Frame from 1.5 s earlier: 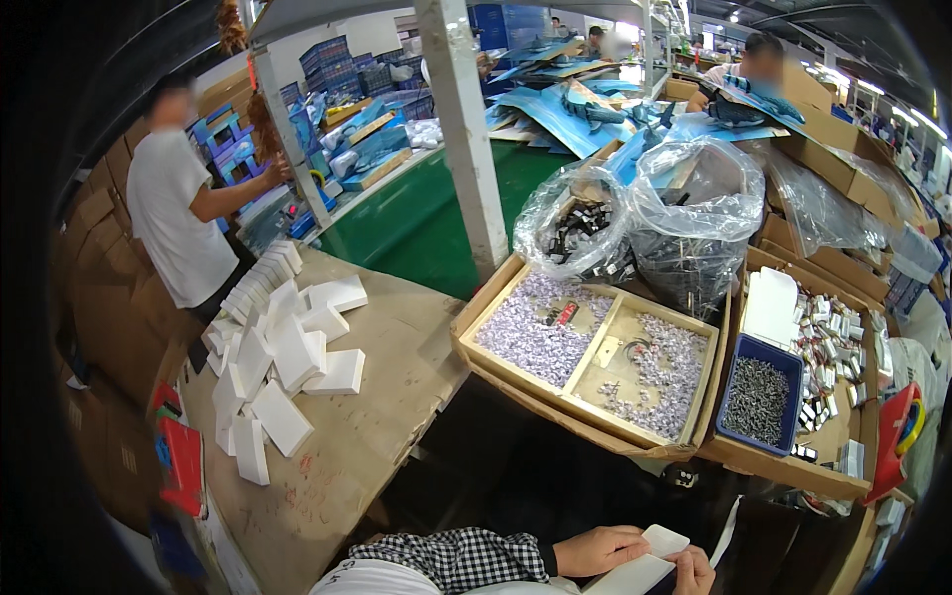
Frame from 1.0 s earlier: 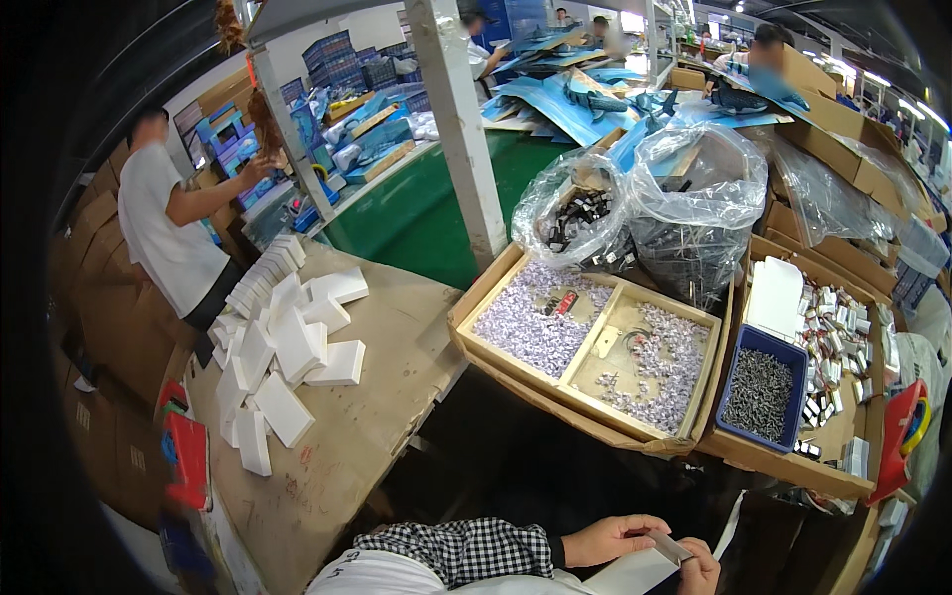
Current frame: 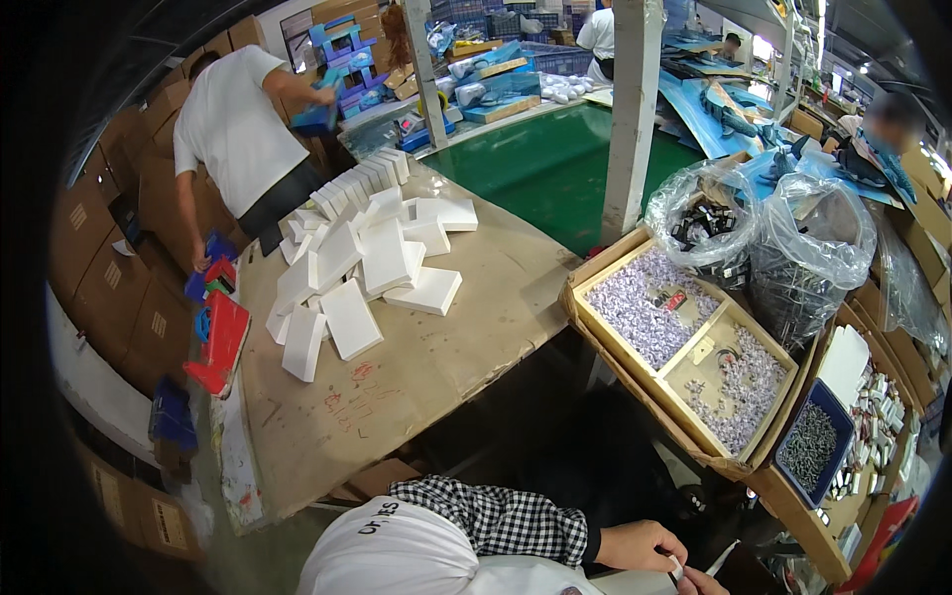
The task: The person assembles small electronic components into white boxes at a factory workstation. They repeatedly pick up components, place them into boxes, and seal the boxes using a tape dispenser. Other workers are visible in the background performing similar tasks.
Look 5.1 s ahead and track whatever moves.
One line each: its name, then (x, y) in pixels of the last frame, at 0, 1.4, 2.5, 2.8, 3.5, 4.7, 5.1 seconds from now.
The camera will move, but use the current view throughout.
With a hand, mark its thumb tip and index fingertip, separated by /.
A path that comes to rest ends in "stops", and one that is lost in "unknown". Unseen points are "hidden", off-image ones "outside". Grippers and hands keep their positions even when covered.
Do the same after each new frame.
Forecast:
small white cardboard box: (652, 583) (628, 581) (619, 569) (619, 570) (618, 569) (632, 566) (637, 567)
left hand: (672, 566)/(679, 564) (633, 569)/(657, 561) (631, 555)/(640, 550) (632, 554)/(641, 549) (631, 552)/(640, 546) (633, 565)/(654, 546) (629, 568)/(662, 554)
right hand: (682, 581)/(683, 570) (646, 586)/(662, 573) unknown

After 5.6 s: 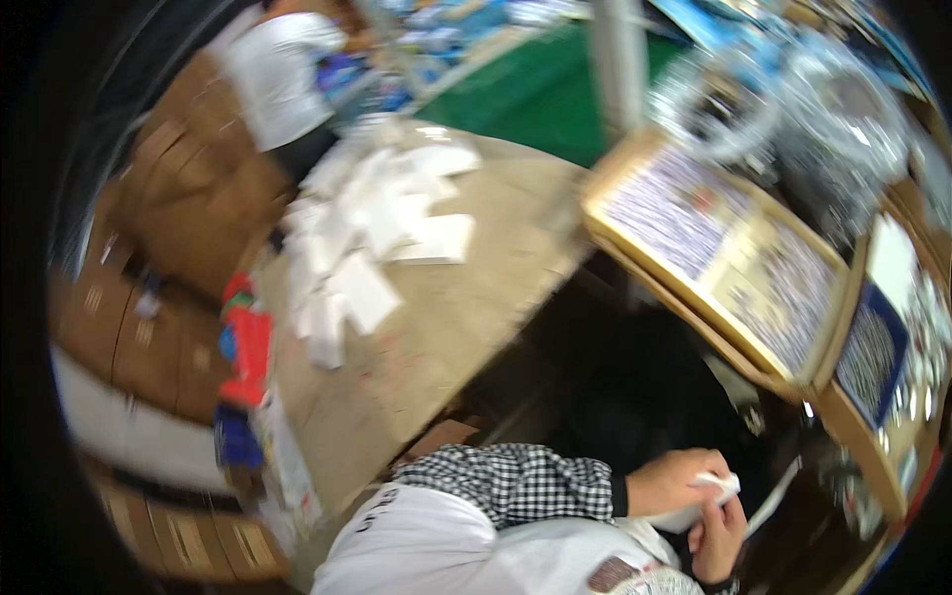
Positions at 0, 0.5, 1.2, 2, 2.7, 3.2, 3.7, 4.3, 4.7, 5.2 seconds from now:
small white cardboard box: (699, 500) (358, 155) hidden hidden hidden hidden hidden hidden hidden hidden
small white cardboard box: (891, 262) (891, 262) (891, 262) (887, 260) (763, 435) (763, 456) (767, 453) (770, 440) (745, 492) (719, 499)
left hand: (718, 488)/(723, 473) (366, 183)/(356, 146) (530, 197)/(541, 188) (757, 451)/(767, 450) (705, 513)/(798, 417) (707, 488)/(754, 398) (702, 470)/(761, 399) (727, 476)/(747, 401) (712, 490)/(731, 455) (691, 495)/(723, 461)
right hand: (709, 498)/(707, 490) (722, 476)/(714, 466) (809, 463)/(804, 450) (897, 280)/(896, 301) (771, 464)/(762, 444) (779, 476)/(787, 428) (771, 459)/(779, 423) (756, 479)/(782, 429) (752, 499)/(779, 462) (722, 511)/(736, 494)

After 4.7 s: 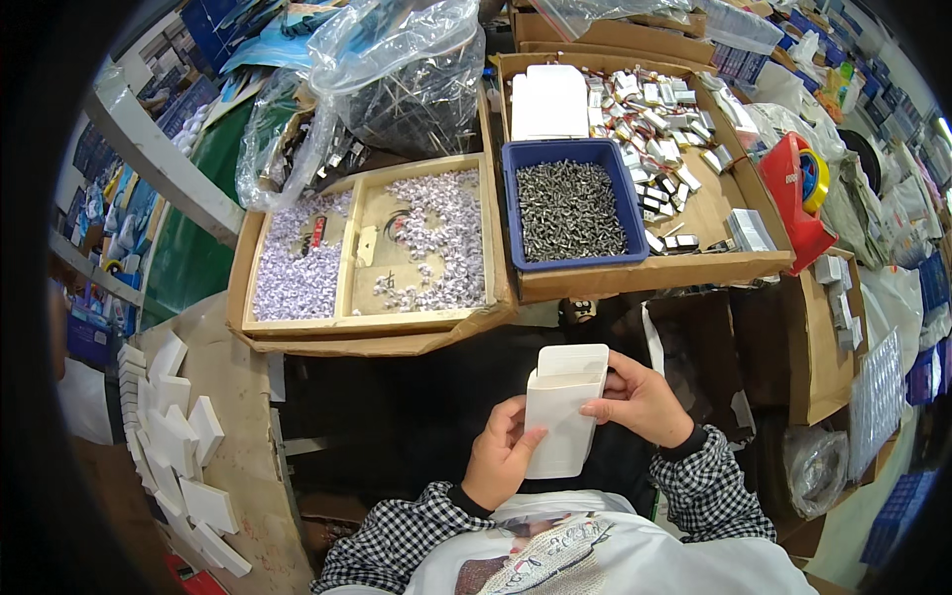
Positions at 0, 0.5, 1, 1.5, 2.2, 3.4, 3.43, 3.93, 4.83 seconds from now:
small white cardboard box: (564, 415) (548, 438) (548, 451) (551, 460) (552, 401) (539, 453) stops
left hand: (544, 430)/(530, 392) (531, 449)/(528, 403) (526, 432)/(530, 413) (535, 447)/(542, 434) (557, 431)/(527, 360) (533, 453)/(532, 424) (533, 454)/(533, 425) (521, 432)/(518, 411) (522, 433)/(517, 414)
right hand: (586, 407)/(585, 355) (576, 435)/(576, 410) (577, 441)/(569, 403) (582, 443)/(574, 432) (571, 385)/(566, 360) (564, 445)/(561, 423) (564, 444)/(561, 423) (831, 243)/(827, 236) (838, 233)/(830, 241)

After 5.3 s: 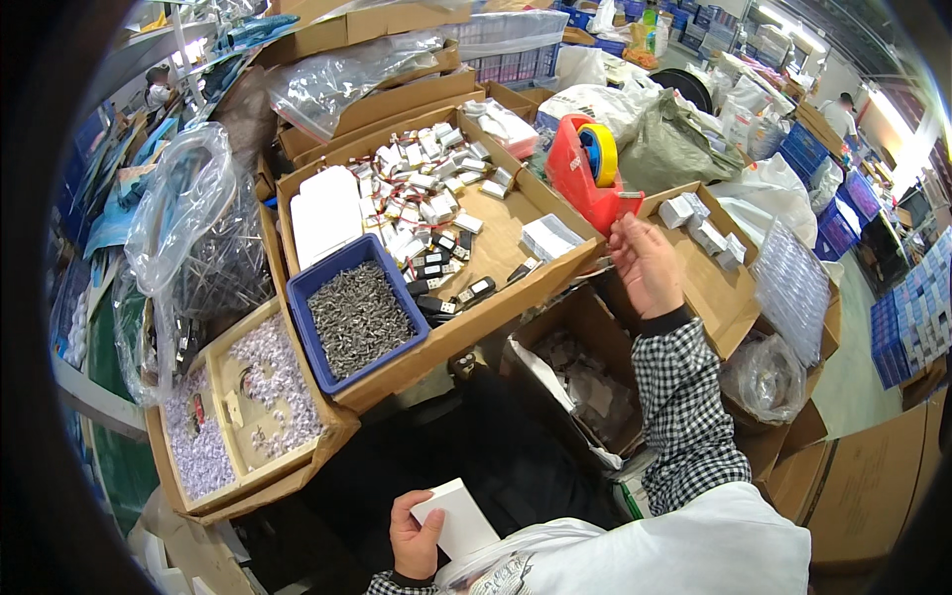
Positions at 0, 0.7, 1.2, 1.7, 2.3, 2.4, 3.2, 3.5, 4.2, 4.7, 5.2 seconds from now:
small white cardboard box: (457, 521) (454, 522) (449, 521) (461, 520) (443, 500) (451, 487) (447, 518) (446, 516) stops
strip of clear tape: (613, 228) (455, 491) hidden hidden hidden hidden hidden hidden hidden hidden hidden
folded paper leaflet: hidden hidden hidden hidden hidden hidden hidden (550, 237) (555, 233) (507, 214) (486, 228)
left hand: (443, 513)/(429, 496) (454, 521)/(435, 502) (452, 523)/(425, 495) (450, 518)/(442, 500) (441, 506)/(394, 474) (461, 529)/(398, 477) (408, 526)/(473, 492) (400, 521)/(476, 496) (405, 513)/(481, 492) stops
right hand: (636, 216)/(626, 221) (463, 489)/(453, 465) (456, 496)/(454, 480) (460, 505)/(456, 482) (460, 504)/(447, 474) (461, 494)/(448, 464) (550, 226)/(528, 219) (560, 229)/(548, 223) (565, 229)/(559, 211) (508, 203)/(497, 192) (473, 228)/(463, 212)

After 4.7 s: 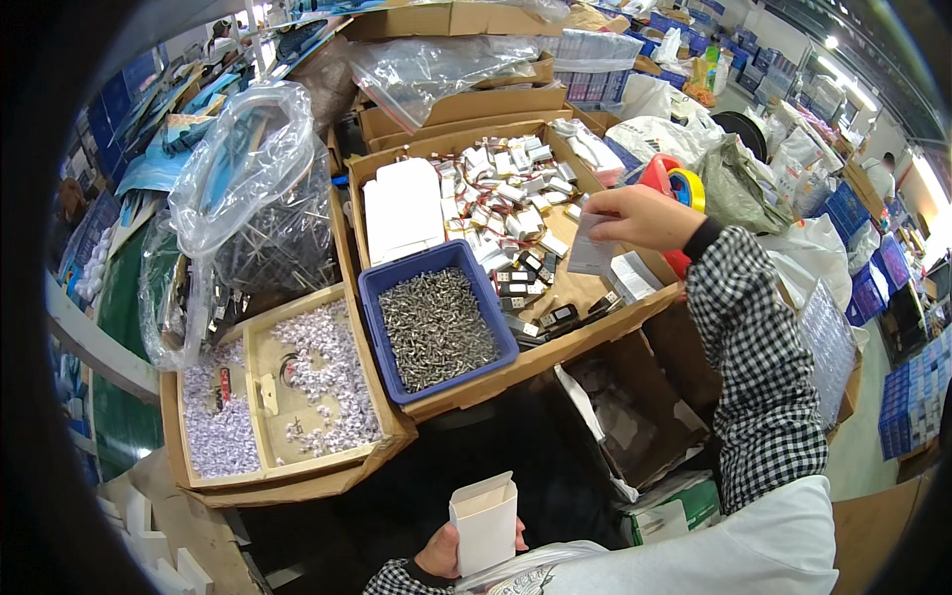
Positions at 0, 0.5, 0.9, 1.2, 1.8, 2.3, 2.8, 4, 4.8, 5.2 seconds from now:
small white cardboard box: (485, 527) (480, 526) (483, 532) (470, 538) (466, 531) (473, 532) (475, 531) (474, 518) (473, 525) (460, 526)
folded paper leaflet: (593, 244) (561, 250) (566, 265) (574, 237) (453, 512) hidden hidden hidden hidden hidden
black USB charger: hidden hidden hidden hidden (536, 318) (536, 318) (555, 292) (558, 240) (434, 519) hidden
left hand: (442, 522)/(512, 510) (439, 525)/(508, 509) (439, 535)/(509, 513) (429, 536)/(497, 515) (416, 531)/(496, 505) (422, 537)/(501, 507) (429, 539)/(500, 505) (427, 526)/(499, 493) (427, 531)/(503, 496) (411, 534)/(489, 496)
right hand: (598, 233)/(586, 219) (549, 249)/(539, 230) (556, 265)/(547, 244) (569, 229)/(562, 206) (472, 508)/(460, 498) (492, 497)/(476, 475) (579, 297)/(576, 290) (582, 265)/(579, 257) (511, 490)/(482, 478) (438, 416)/(417, 409)

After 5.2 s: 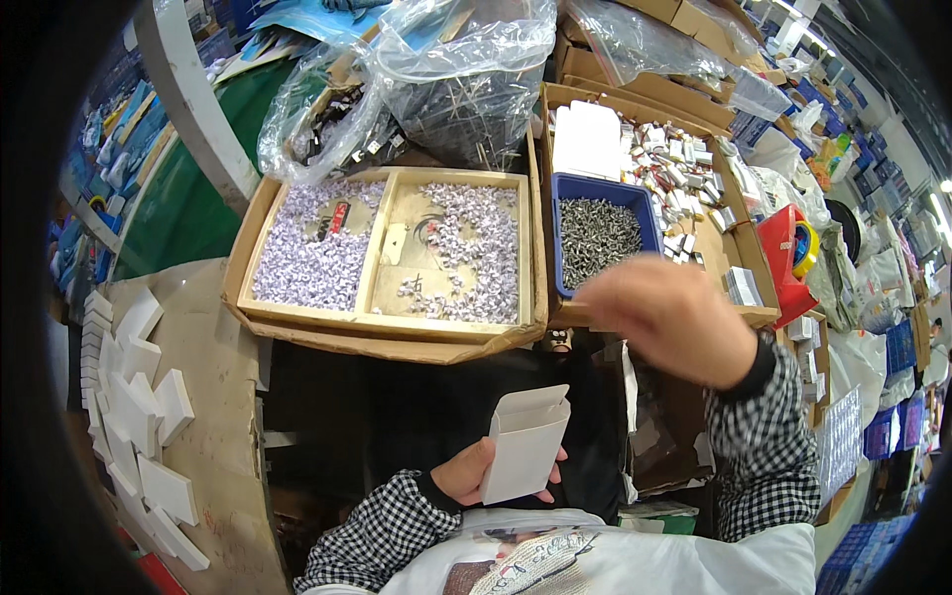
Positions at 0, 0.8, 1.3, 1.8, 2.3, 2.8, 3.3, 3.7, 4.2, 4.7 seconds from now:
small white cardboard box: (525, 446) (525, 429) (514, 433) (500, 433) (497, 432) (495, 430) (492, 429) (491, 427) (472, 426) (535, 453)
left hand: (482, 436)/(557, 428) (478, 417)/(555, 411) (464, 420)/(555, 418) (452, 424)/(537, 416) (447, 421)/(534, 414) (445, 419)/(531, 413) (442, 415)/(530, 411) (446, 415)/(526, 409) (415, 416)/(513, 400) (488, 450)/(569, 431)
right hand: (602, 318)/(588, 302) (599, 273)/(600, 263) (524, 380)/(526, 364) (424, 282)/(419, 278) (435, 288)/(432, 277) (430, 289)/(431, 280) (364, 227)/(363, 222) (353, 228)/(363, 219) (470, 381)/(466, 363) (546, 426)/(544, 408)

